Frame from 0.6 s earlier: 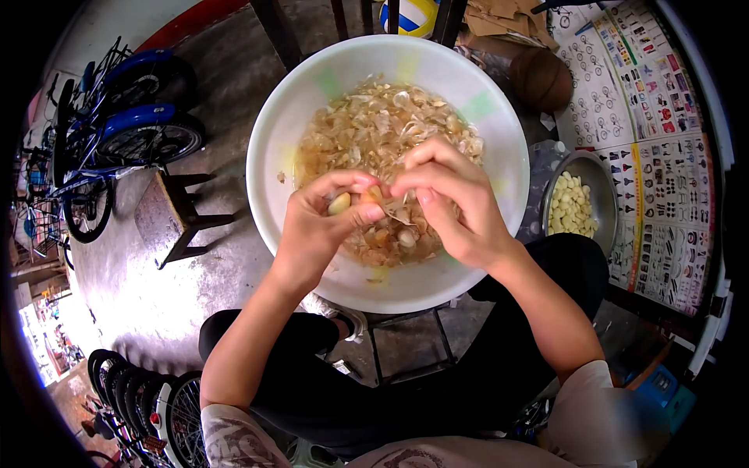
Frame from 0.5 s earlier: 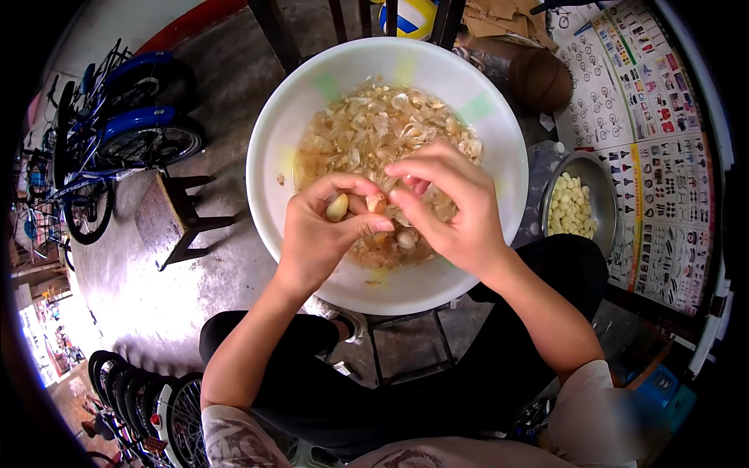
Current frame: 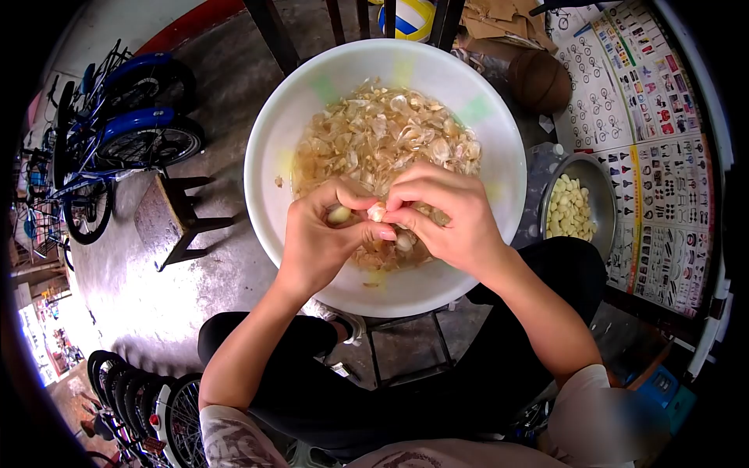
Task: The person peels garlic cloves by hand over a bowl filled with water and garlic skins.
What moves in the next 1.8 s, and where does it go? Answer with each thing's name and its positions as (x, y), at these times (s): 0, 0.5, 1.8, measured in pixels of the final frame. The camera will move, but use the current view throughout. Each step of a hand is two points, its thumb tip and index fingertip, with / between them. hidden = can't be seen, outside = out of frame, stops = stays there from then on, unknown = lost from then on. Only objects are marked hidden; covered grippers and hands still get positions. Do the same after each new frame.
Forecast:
garlic clove with brownish skin: (377, 212) (377, 203) (364, 183)
left hand: (388, 229)/(371, 210) (389, 218)/(380, 196) (361, 189)/(364, 174)

